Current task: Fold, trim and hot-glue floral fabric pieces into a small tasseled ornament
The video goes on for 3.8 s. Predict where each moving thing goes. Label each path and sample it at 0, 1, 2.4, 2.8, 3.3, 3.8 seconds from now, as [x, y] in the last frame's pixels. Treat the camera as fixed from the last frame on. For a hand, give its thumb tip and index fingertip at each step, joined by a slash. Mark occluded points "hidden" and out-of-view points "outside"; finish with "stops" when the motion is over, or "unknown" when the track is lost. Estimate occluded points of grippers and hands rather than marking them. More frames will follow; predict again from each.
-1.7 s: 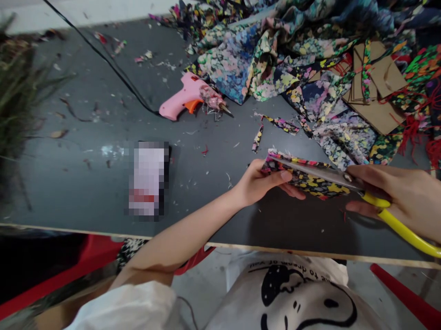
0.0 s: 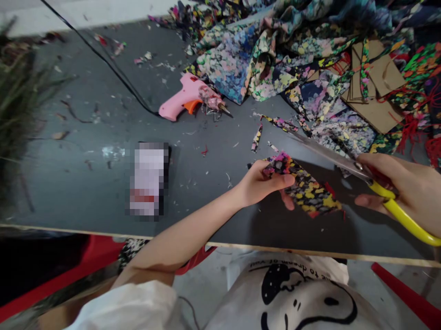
scissors with red and yellow handles: [365, 174] [339, 178] [373, 137] [379, 138] stops
folded floral fabric ornament with red tassel: [305, 186] [254, 196] [276, 154] [284, 162] [293, 147] [294, 148]
left hand: [296, 180]/[299, 185] [276, 164]/[270, 181] [267, 141]/[259, 130] [282, 161]/[287, 155] [280, 163]/[292, 161] [284, 161]/[302, 165]
right hand: [355, 198]/[352, 171] [333, 200]/[338, 172] [348, 163]/[341, 150] [309, 154]/[308, 162] [320, 152]/[325, 157] [305, 161]/[319, 128]

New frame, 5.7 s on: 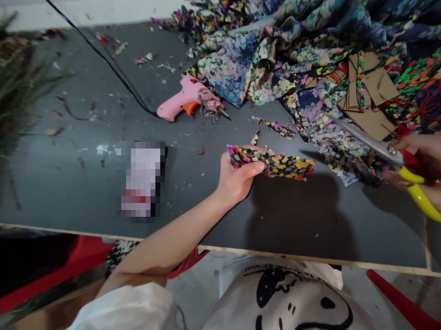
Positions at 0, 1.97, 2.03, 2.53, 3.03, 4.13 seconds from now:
scissors with red and yellow handles: [394, 159] [373, 183] [373, 183] [382, 159] [376, 145] [376, 145]
folded floral fabric ornament with red tassel: [271, 163] [274, 167] [274, 167] [272, 163] [285, 174] [302, 152]
pink hot glue gun: [192, 97] [192, 97] [192, 97] [192, 97] [192, 97] [80, 54]
left hand: [268, 165]/[266, 157] [270, 167]/[267, 163] [270, 168]/[267, 163] [268, 161]/[264, 153] [271, 170]/[270, 161] [171, 105]/[158, 88]
right hand: [384, 174]/[388, 148] [366, 202]/[365, 174] [366, 202]/[365, 175] [369, 175]/[379, 149] unknown

